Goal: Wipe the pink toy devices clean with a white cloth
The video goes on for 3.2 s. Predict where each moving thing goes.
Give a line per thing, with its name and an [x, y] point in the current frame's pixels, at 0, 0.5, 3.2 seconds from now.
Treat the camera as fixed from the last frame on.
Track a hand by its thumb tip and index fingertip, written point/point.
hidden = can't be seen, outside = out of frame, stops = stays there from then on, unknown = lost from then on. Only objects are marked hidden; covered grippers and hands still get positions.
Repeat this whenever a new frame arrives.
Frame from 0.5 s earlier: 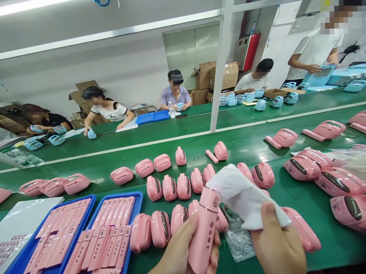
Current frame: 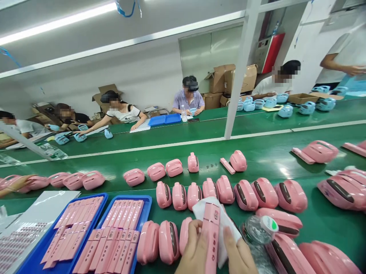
white cloth: [224, 225] [187, 172] hidden
pink toy microphone: [210, 237] [194, 172] [181, 168]
left hand: [204, 227]/[212, 231] [171, 168]/[171, 165] [144, 248]/[144, 245]
right hand: [220, 230]/[217, 225] [187, 161]/[190, 165] unknown

